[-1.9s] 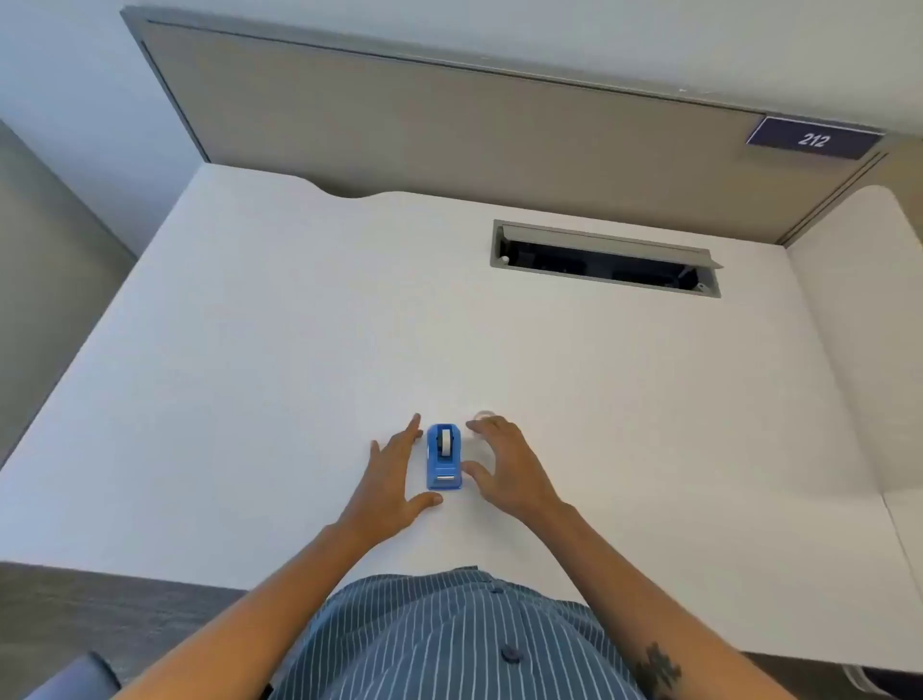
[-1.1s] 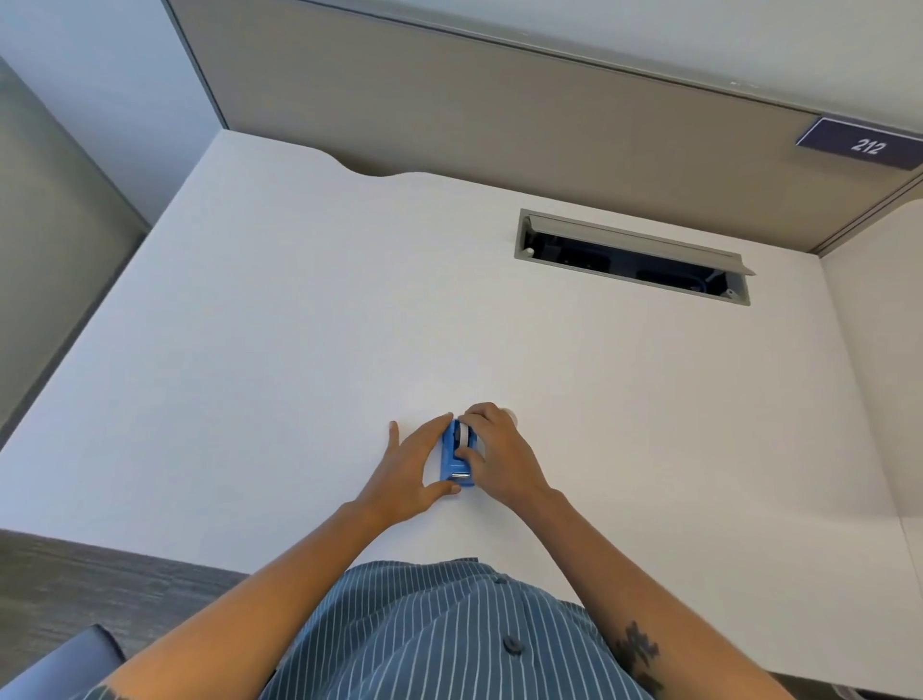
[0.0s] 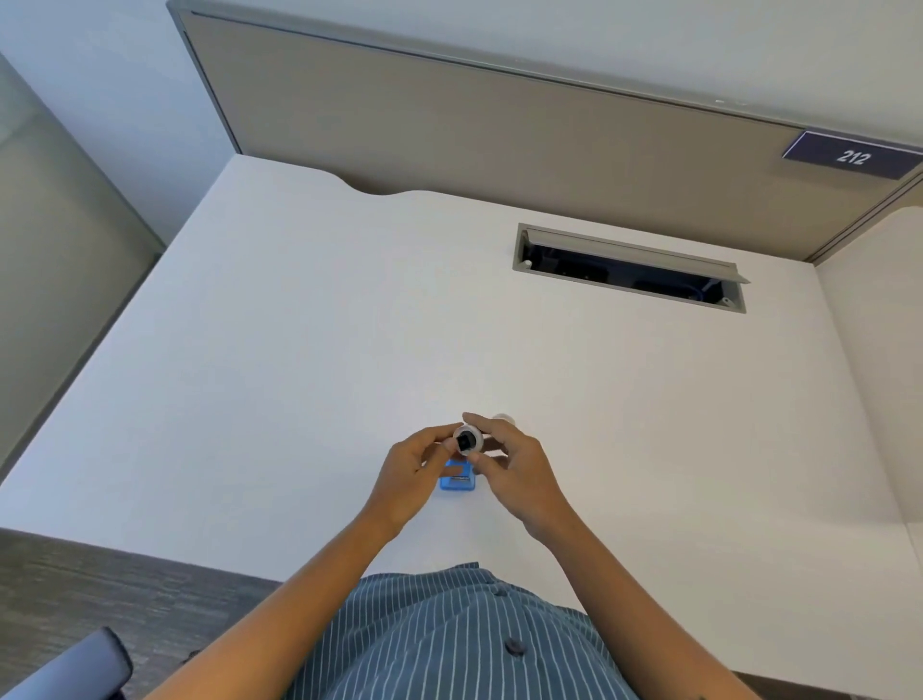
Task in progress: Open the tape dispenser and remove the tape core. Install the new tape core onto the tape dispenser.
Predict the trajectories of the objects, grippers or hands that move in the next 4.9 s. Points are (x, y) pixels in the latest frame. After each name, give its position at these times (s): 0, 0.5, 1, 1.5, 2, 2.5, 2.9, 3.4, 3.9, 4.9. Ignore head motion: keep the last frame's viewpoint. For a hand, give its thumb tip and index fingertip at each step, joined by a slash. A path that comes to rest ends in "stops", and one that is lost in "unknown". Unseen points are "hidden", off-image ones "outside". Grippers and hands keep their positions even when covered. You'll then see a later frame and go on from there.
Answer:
thin white tape roll: (467, 439) (477, 462) (498, 474) (513, 477) (527, 471) (518, 459) (482, 393) stops
black plastic tape core: (466, 440) (479, 463) (498, 476) (514, 474) (528, 470) (532, 461) (543, 450) (555, 452) (559, 447) (574, 446)
left hand: (451, 438)/(461, 423) (469, 461)/(469, 450) (489, 474)/(488, 464) (504, 472)/(508, 467) (521, 468)/(523, 466) (515, 455)/(513, 447) (476, 389)/(480, 386) (473, 385)/(470, 384) (483, 387)/(481, 376) (523, 444)/(519, 414)
right hand: (472, 451)/(465, 415) (485, 466)/(479, 435) (507, 477)/(497, 456) (525, 479)/(516, 454) (527, 479)/(527, 454) (529, 470)/(531, 446) (537, 461)/(544, 441) (547, 460)/(554, 438) (552, 453)/(559, 434) (565, 452)/(574, 439)

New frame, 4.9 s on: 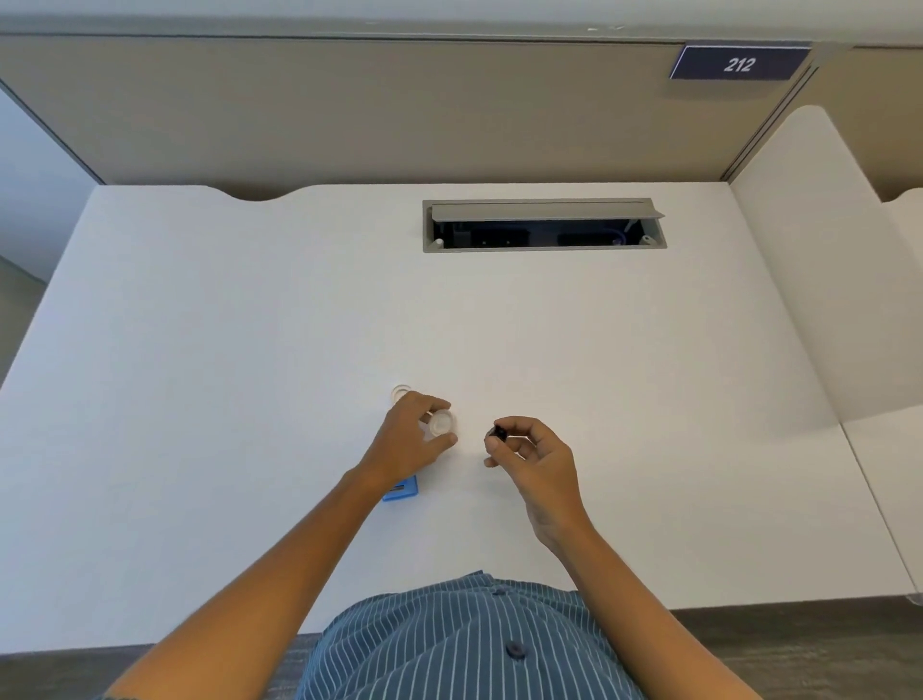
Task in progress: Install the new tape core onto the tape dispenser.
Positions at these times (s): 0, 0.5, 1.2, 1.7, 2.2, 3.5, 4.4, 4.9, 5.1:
black plastic tape core: (498, 433) (487, 427) (484, 434) (472, 450) (441, 469) (384, 445) stops
full clear tape roll: (440, 423) (465, 417) (476, 433) (467, 451) (446, 467) (392, 441) stops
left hand: (455, 437)/(447, 407) (468, 423)/(462, 396) (481, 445)/(473, 408) (474, 466)/(464, 426) (452, 483)/(440, 445) (397, 460)/(384, 425) (370, 453)/(377, 424) (374, 453)/(373, 429) (371, 456)/(373, 440)
right hand: (489, 441)/(497, 426) (486, 437)/(490, 413) (482, 444)/(486, 420) (477, 458)/(475, 435) (454, 475)/(452, 454) (389, 451)/(387, 420) (387, 457)/(386, 420) stops

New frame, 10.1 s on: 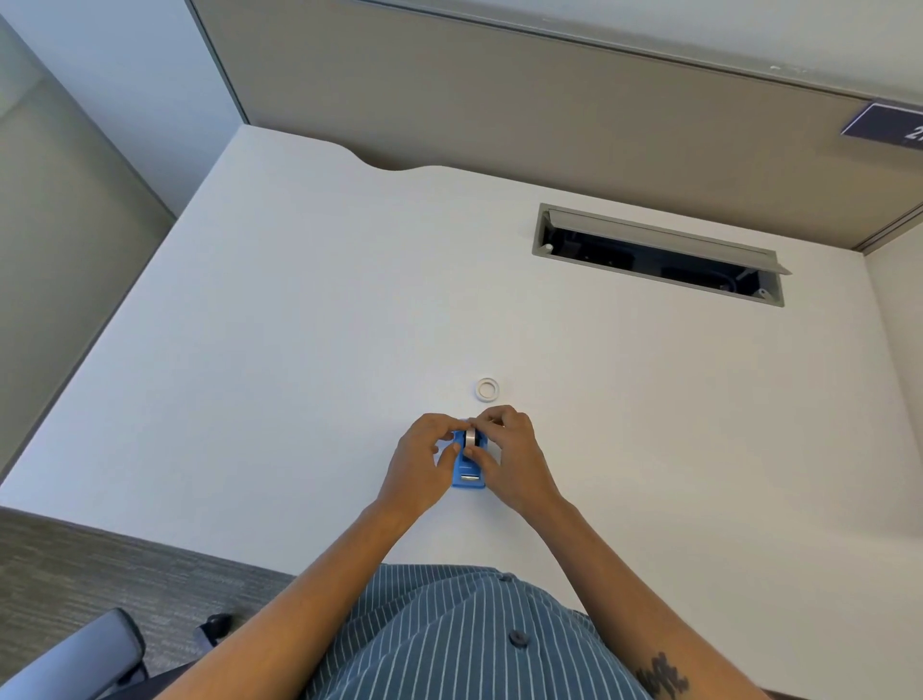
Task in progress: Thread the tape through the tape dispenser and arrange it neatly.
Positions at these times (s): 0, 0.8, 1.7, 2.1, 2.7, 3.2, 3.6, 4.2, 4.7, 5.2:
right hand: (470, 449)/(468, 426) (472, 452)/(472, 423) (479, 435)/(474, 425) (480, 428)/(476, 426) (478, 438)/(471, 428) (474, 442)/(471, 427) (477, 435)/(474, 425) (482, 430)/(473, 427) (478, 440)/(470, 426) (477, 440)/(469, 426)

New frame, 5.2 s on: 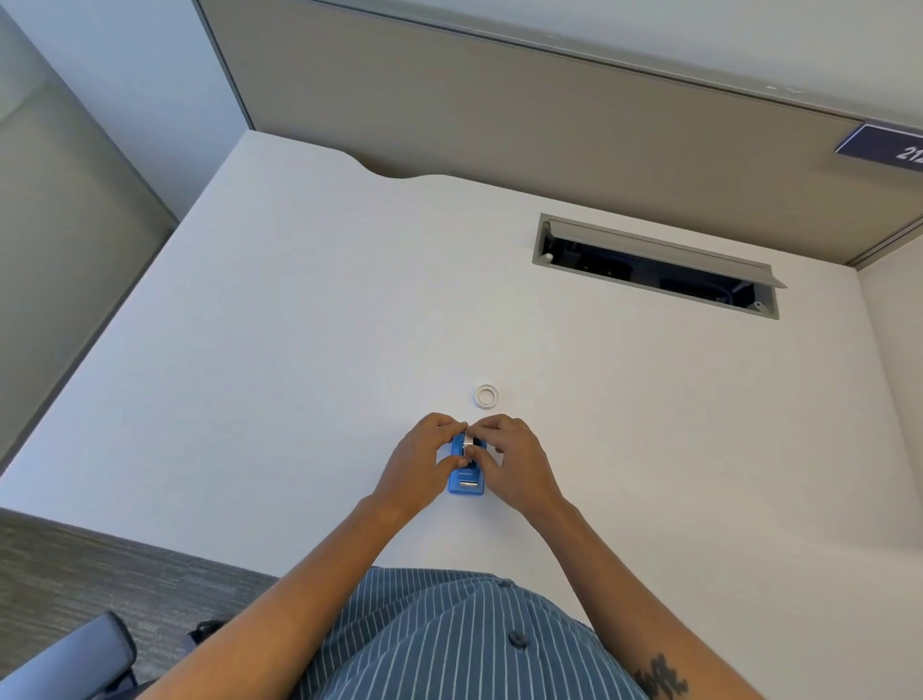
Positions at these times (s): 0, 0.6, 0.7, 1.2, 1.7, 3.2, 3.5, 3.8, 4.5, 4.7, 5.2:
left hand: (463, 454)/(464, 427) (463, 455)/(465, 427) (462, 453)/(466, 425) (460, 456)/(465, 429) (463, 458)/(467, 430) (463, 490)/(463, 423) stops
right hand: (475, 446)/(468, 432) (477, 445)/(469, 436) (471, 449)/(466, 436) (469, 449)/(468, 436) (475, 438)/(469, 439) (475, 466)/(476, 461) (484, 478)/(474, 463) (485, 487)/(473, 473) (479, 512)/(478, 504) (474, 510)/(474, 499) (488, 496)/(473, 492)

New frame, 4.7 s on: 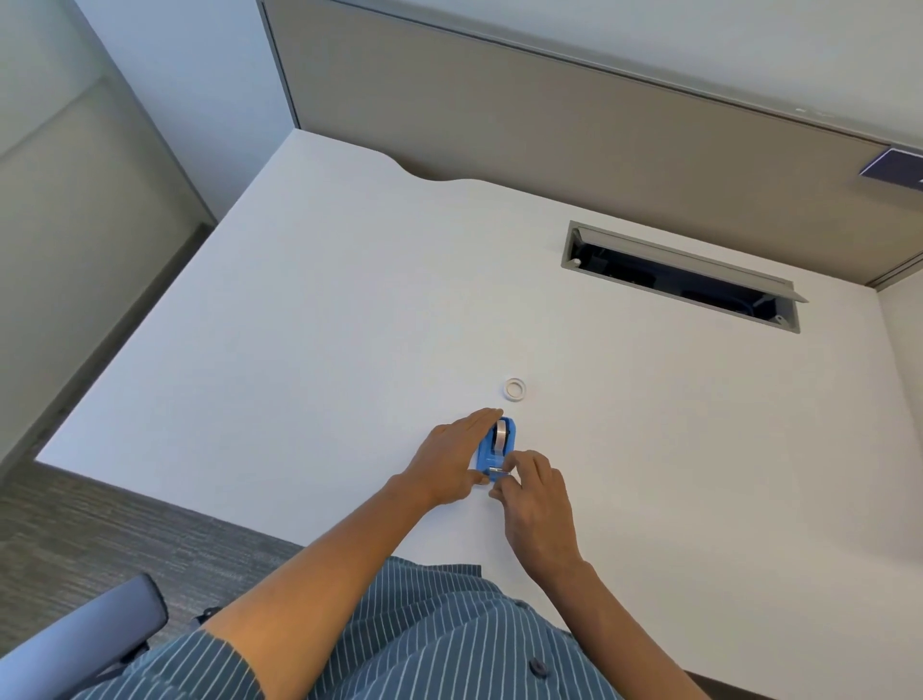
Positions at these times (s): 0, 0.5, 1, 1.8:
right hand: (501, 495)/(503, 484) (516, 483)/(502, 477) (513, 483)/(500, 477) (498, 478)/(504, 488)

